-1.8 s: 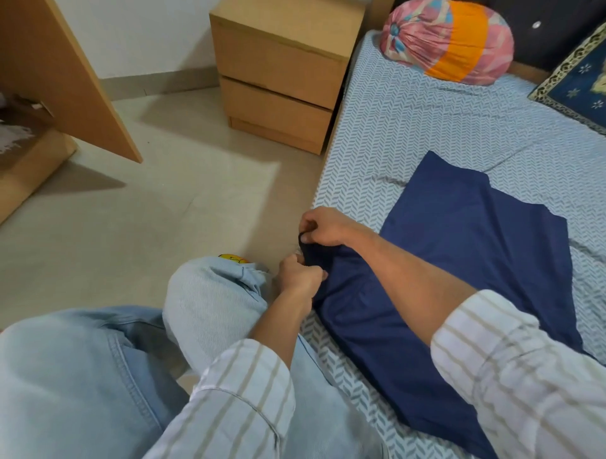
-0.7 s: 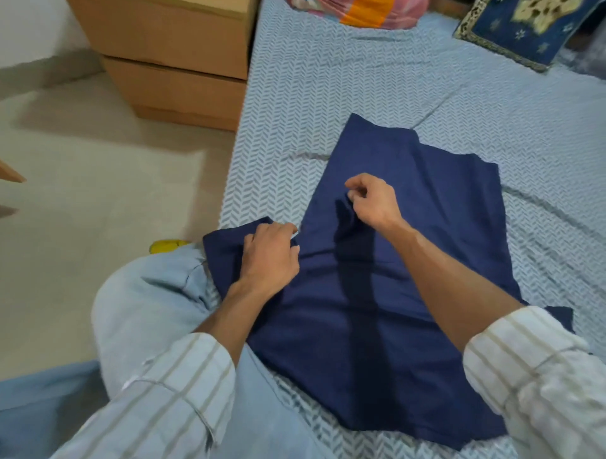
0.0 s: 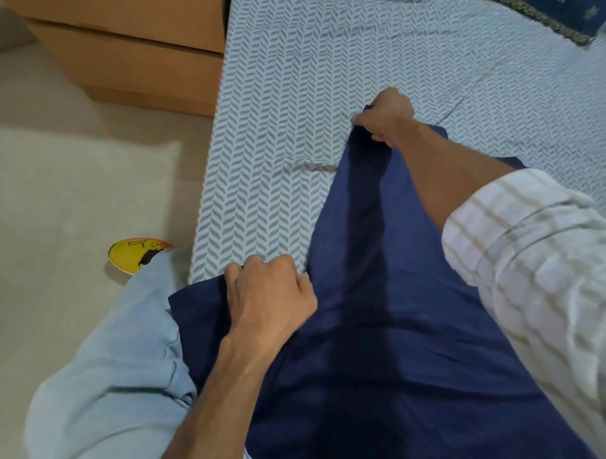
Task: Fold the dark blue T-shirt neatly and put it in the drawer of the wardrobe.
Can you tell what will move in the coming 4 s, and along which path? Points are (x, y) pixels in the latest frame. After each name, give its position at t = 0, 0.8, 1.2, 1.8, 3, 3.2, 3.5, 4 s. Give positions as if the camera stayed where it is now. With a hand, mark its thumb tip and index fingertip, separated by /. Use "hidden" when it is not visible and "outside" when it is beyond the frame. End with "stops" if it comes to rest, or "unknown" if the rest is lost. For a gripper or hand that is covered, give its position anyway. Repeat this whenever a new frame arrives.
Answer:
dark blue T-shirt: (412, 317) (399, 323) (394, 327) (391, 322) (385, 300) (385, 300) (385, 300) (393, 287)
left hand: (300, 265)/(292, 280) (298, 254)/(290, 278) (288, 257)/(281, 267) (282, 270)/(278, 266) (291, 273)/(288, 238) (388, 248)/(393, 221) (534, 196)/(525, 192) (555, 181)/(545, 167)
right hand: (356, 123)/(368, 120) (365, 95)/(362, 84) (349, 88)/(354, 70) (339, 88)/(346, 73) (507, 200)/(504, 197) (555, 249)/(551, 248) (553, 251)/(558, 248) (569, 246)/(560, 248)

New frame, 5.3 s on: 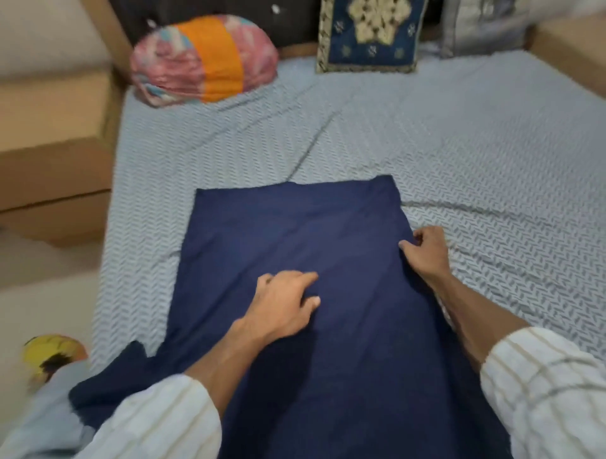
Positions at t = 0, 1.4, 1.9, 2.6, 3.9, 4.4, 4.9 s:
dark blue T-shirt: (317, 336) (290, 368) (303, 357) (316, 342) (341, 339) stops
left hand: (317, 296)/(316, 275) (83, 419)/(57, 440) outside/(214, 434) outside/(206, 445) (226, 220)/(213, 216) (212, 188)/(206, 185) (264, 177)/(266, 182)
right hand: (401, 243)/(409, 251) outside (243, 388)/(244, 390) (274, 378)/(272, 372) (258, 340)/(268, 339) (264, 343)/(273, 344) (266, 345)/(277, 349)

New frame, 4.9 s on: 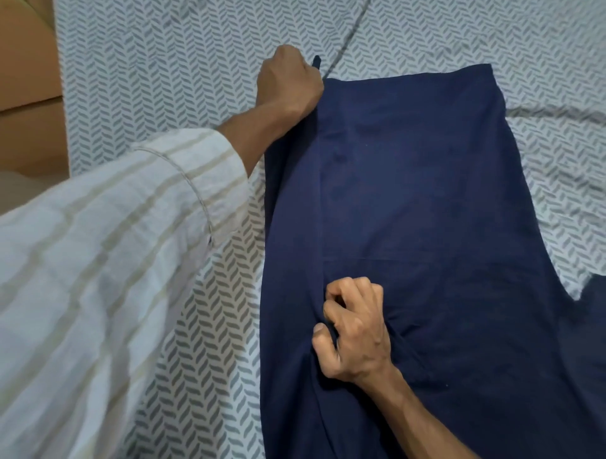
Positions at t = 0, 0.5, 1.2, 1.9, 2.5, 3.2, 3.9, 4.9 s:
dark blue T-shirt: (412, 308) (411, 316) (420, 353) (423, 380) (426, 380) (439, 390) (437, 363) (382, 351)
left hand: (299, 70)/(301, 79) (272, 163)/(266, 157) outside outside outside outside (327, 448)/outside (381, 328)/(374, 335)
right hand: (320, 321)/(334, 325) (322, 320)/(335, 326) (355, 378)/(390, 351) (428, 362)/(448, 358) (458, 417)/(467, 340) outside/(465, 427) outside outside

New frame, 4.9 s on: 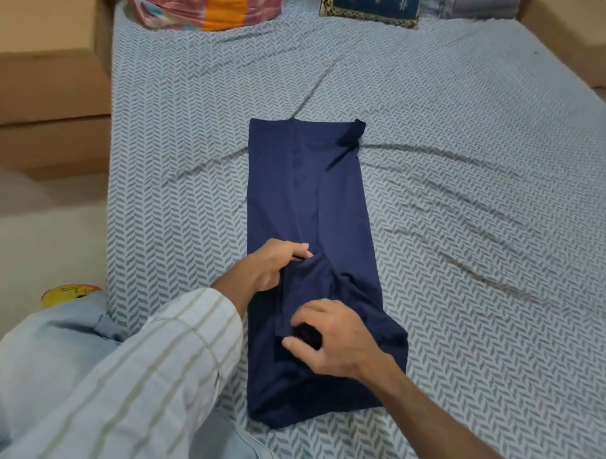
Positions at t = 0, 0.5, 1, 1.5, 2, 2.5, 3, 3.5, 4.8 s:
dark blue T-shirt: (315, 263) (312, 258) (314, 262) (313, 261) (311, 264) (308, 262) (309, 268) (309, 266) (297, 239)
left hand: (314, 249)/(312, 262) (328, 252)/(318, 257) (321, 256)/(315, 257) (314, 256)/(313, 261) (307, 253)/(304, 254) (307, 284)/(286, 264) (276, 313)/(265, 279) (246, 214)/(240, 214) (255, 134)/(254, 130)
right hand: (288, 334)/(296, 328) (334, 169)/(337, 176) (336, 125)/(347, 131) (311, 111)/(311, 114) (304, 144)/(297, 134) (341, 356)/(335, 299) (358, 344)/(344, 319) (347, 185)/(354, 182) (339, 129)/(344, 125)

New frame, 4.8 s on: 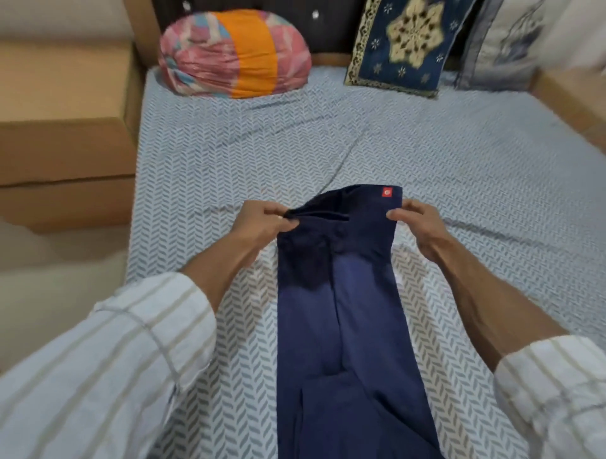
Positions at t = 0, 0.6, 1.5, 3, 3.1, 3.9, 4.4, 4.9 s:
dark blue T-shirt: (346, 355) (361, 398) (365, 401) outside outside outside outside (346, 377)
left hand: (296, 225)/(294, 219) (293, 335)/(289, 332) (313, 371)/(320, 360) outside outside (286, 401)/(280, 417) outside/(313, 453) (259, 420)/(263, 383)
right hand: (385, 218)/(389, 212) (422, 334)/(419, 331) (409, 322)/(429, 332) outside outside (414, 376)/(433, 397) outside/(416, 452) (398, 388)/(408, 381)

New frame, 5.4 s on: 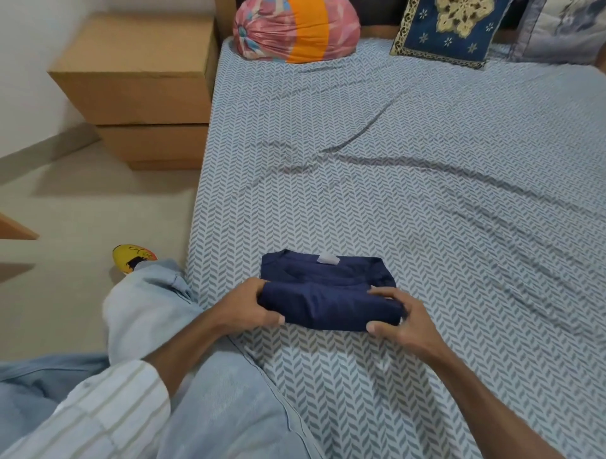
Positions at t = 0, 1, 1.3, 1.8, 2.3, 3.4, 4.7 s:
dark blue T-shirt: (329, 293) (328, 318) (323, 290) (113, 226) outside hidden outside
left hand: (281, 323)/(286, 305) (295, 293)/(289, 287) (282, 264)/(286, 254) (16, 242)/(11, 208) outside unknown
right hand: (366, 329)/(367, 296) (360, 305)/(364, 300) (368, 273)/(364, 260) (176, 171)/(166, 154) outside unknown

